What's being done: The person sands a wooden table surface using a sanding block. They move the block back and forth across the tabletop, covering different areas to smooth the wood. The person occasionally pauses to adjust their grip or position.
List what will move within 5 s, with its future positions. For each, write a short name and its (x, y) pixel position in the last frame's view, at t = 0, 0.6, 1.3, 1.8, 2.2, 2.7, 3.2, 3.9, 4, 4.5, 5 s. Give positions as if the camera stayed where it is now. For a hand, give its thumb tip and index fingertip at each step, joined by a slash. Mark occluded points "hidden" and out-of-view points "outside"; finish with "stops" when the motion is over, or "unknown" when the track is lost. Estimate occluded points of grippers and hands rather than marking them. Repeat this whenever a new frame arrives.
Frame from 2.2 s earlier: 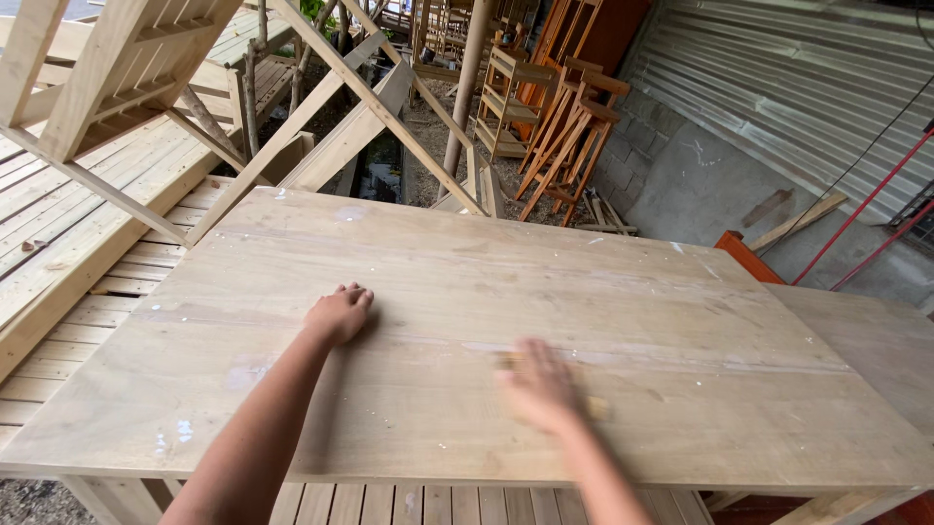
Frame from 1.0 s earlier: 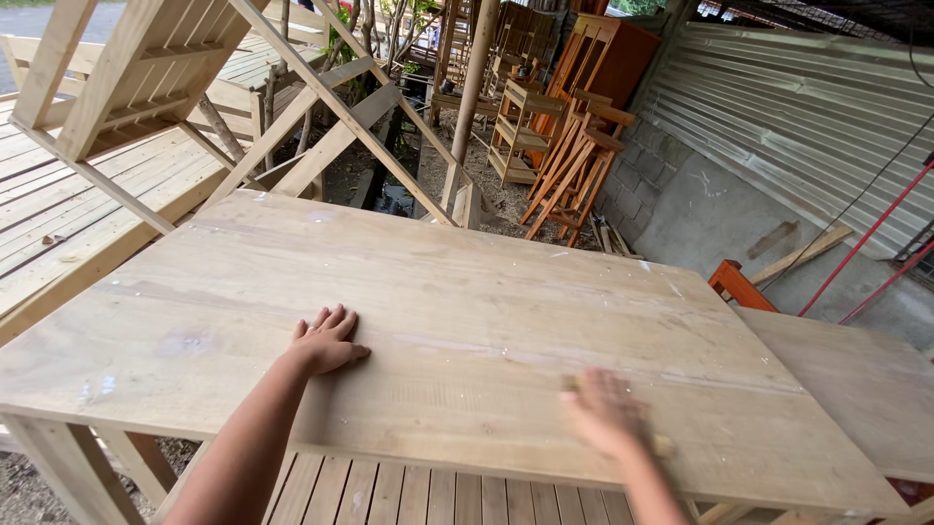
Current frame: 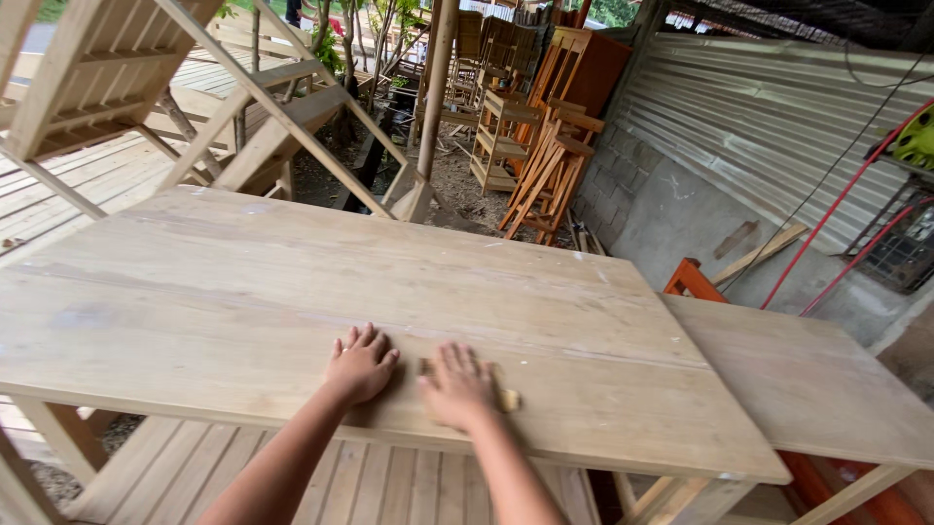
tan folded sandpaper: (470, 385) (745, 424) (375, 355) (646, 359) (563, 353) (520, 303) (617, 339) (673, 355) (653, 338) (418, 296) (665, 320)
left hand: (400, 349)/(385, 325) (441, 338)/(415, 309) (371, 291)/(352, 270) (420, 293)/(400, 272) (416, 287)/(391, 266) (405, 294)/(385, 273) (405, 294)/(391, 274) (402, 295)/(382, 281) (403, 296)/(384, 278) (399, 263)/(383, 250) (421, 260)/(407, 253)
right hand: (421, 377)/(441, 342) (696, 386)/(728, 377) (319, 339)/(319, 291) (605, 338)/(622, 321) (524, 345)/(540, 321) (486, 289)/(498, 277) (581, 307)/(606, 307) (634, 326)/(654, 315) (617, 310)/(640, 301) (379, 297)/(372, 260) (629, 296)/(660, 285)

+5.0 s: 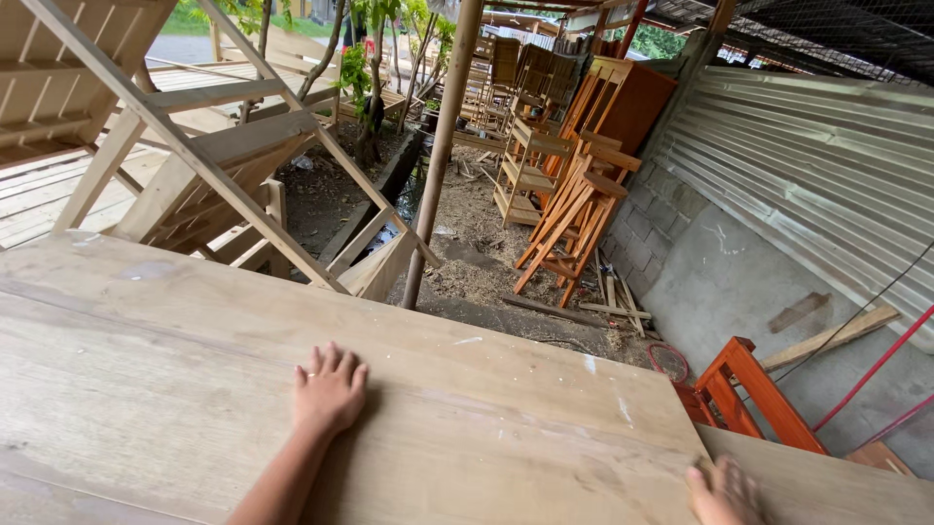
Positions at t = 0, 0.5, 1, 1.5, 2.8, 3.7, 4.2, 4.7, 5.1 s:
tan folded sandpaper: (727, 489) (456, 374) (614, 402) (482, 349) (358, 361) (425, 393) (647, 454) (414, 418) (601, 474)
left hand: (365, 365)/(353, 348) (350, 354)/(340, 332) (335, 349)/(328, 332) (344, 353)/(334, 340) (317, 339)/(311, 327) (354, 345)/(347, 325) (364, 370)/(351, 332) (365, 370)/(362, 353) (361, 429)/(347, 385)
right hand: (672, 440)/(720, 423) (408, 352)/(440, 331) (569, 368)/(593, 358) (443, 327)/(473, 324) (290, 363)/(319, 326) (375, 387)/(399, 354) (598, 418)/(612, 400) (359, 424)/(378, 397) (547, 449)/(560, 418)

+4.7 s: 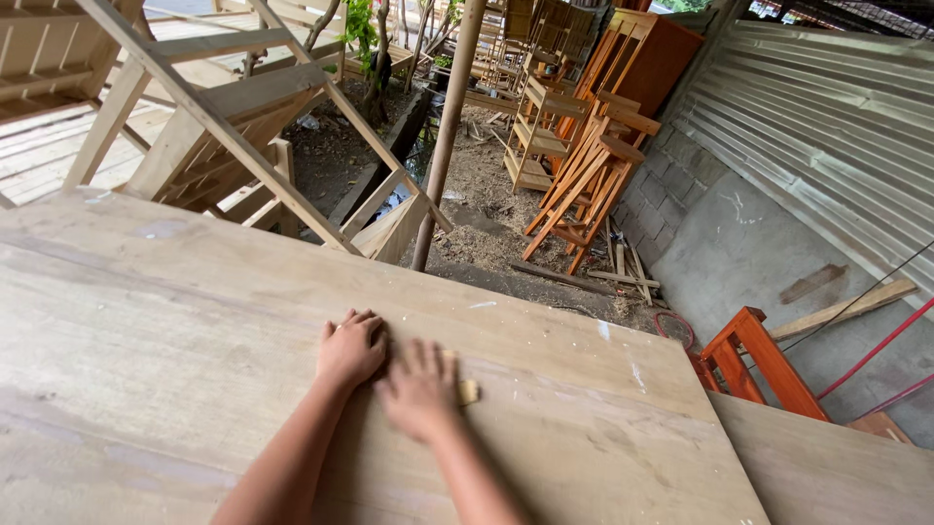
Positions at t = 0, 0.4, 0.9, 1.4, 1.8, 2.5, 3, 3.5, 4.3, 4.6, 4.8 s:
tan folded sandpaper: (435, 379) (618, 437) (497, 453) (434, 460) (516, 394) (446, 410) (543, 384) (572, 430) (717, 478) (536, 426) (382, 467)
left hand: (386, 331)/(381, 315) (383, 388)/(367, 346) (371, 388)/(368, 351) (370, 386)/(369, 350) (368, 381)/(369, 346) (368, 386)/(369, 349) (370, 386)/(371, 351) (366, 386)/(368, 350) (358, 382)/(361, 346) (369, 371)/(373, 344) (370, 374)/(378, 349)
right hand: (381, 383)/(398, 358) (565, 412)/(578, 382) (455, 484)/(452, 434) (383, 497)/(382, 430) (466, 395)/(481, 359) (387, 429)/(389, 377) (492, 375)/(508, 345) (523, 433)/(530, 389) (655, 425)/(687, 408) (482, 405)/(504, 379) (296, 492)/(322, 437)

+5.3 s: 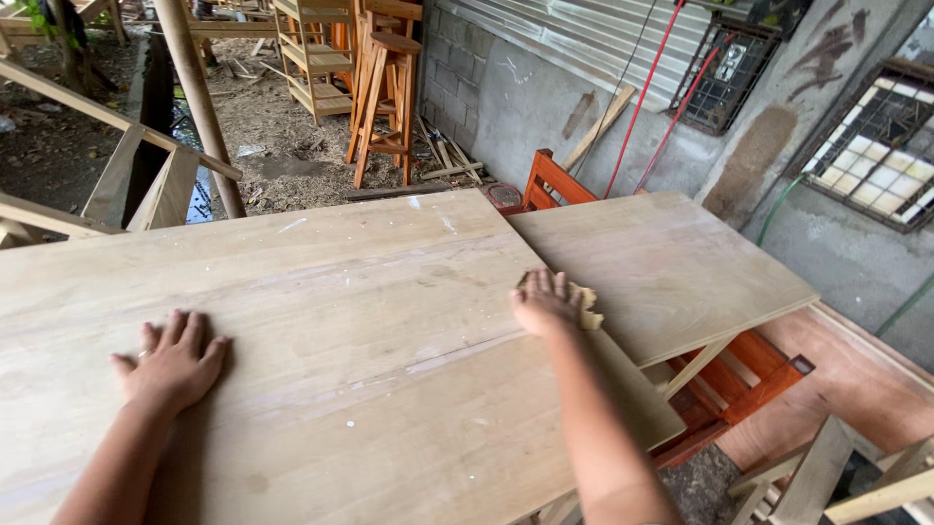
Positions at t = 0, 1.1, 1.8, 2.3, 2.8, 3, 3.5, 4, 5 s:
tan folded sandpaper: (562, 302) (538, 336) (456, 426) (468, 429) (600, 380) (463, 453) (553, 403) (631, 380) (502, 440)
left hand: (237, 328)/(205, 291) (387, 358)/(359, 320) (378, 372)/(368, 341) (393, 382)/(372, 340) (389, 379)/(373, 346) (386, 380)/(373, 348) (397, 386)/(379, 345) (388, 383)/(378, 349) (384, 388)/(378, 351)
right hand: (515, 286)/(534, 264) (501, 356)/(488, 331) (411, 481)/(398, 435) (416, 466)/(413, 424) (546, 366)/(545, 333) (406, 510)/(392, 456) (502, 416)/(495, 375) (573, 364)/(579, 331) (453, 485)/(439, 451)

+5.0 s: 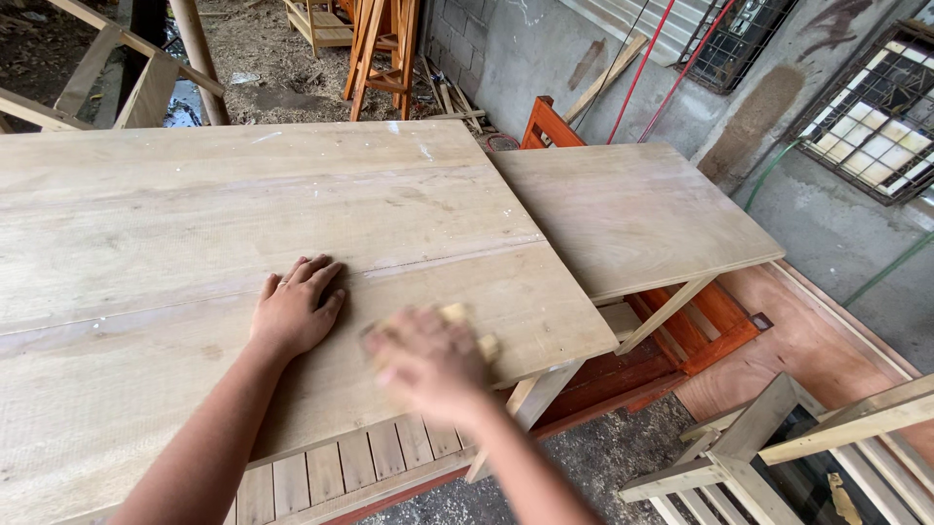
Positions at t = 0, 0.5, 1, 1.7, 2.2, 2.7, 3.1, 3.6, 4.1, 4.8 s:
tan folded sandpaper: (438, 341) (373, 303) (473, 243) (174, 253) (356, 183) outside (341, 183) outside (315, 201) outside
left hand: (339, 293)/(336, 261) (304, 275)/(316, 256) (287, 265)/(301, 236) (219, 241)/(195, 211) (394, 199)/(386, 163) (29, 212)/outside (377, 193)/(368, 160) outside (355, 201)/(340, 174) (52, 203)/outside
right hand: (386, 373)/(380, 347) (322, 335)/(334, 321) (421, 233)/(428, 205) (328, 176)/(317, 160) (383, 158)/(379, 145) (352, 187)/(345, 172) (362, 152)/(362, 141) (345, 182)/(348, 163) (348, 168)/(345, 148) (340, 176)/(333, 158)

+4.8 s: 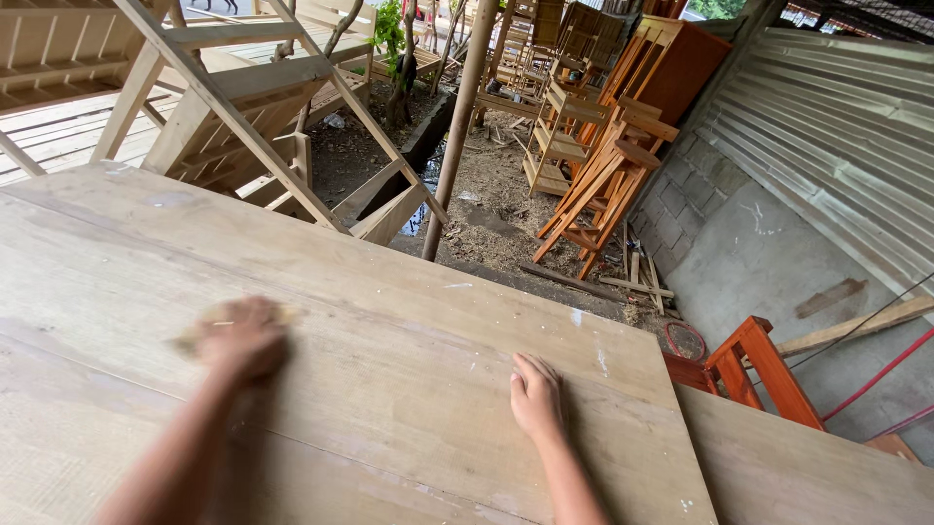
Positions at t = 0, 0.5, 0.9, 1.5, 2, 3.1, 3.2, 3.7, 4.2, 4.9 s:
tan folded sandpaper: (236, 330) (466, 352) (106, 318) (562, 357) (255, 282) (109, 334) (118, 342) (462, 383) (42, 408) (147, 364)
left hand: (289, 309)/(263, 285) (490, 359)/(493, 344) (174, 289)/(154, 266) (583, 366)/(585, 337) (299, 267)/(288, 242) (153, 317)/(151, 283) (166, 321)/(155, 289) (489, 389)/(493, 356) (105, 380)/(101, 339) (187, 356)/(189, 318)
right hand: (513, 368)/(514, 346) (552, 361)/(554, 342) (523, 375)/(529, 356) (570, 381)/(584, 357) (548, 383)/(561, 357) (549, 370)/(561, 348) (542, 369)/(555, 344) (518, 356)/(527, 332) (494, 364)/(500, 343) (212, 341)/(228, 294)

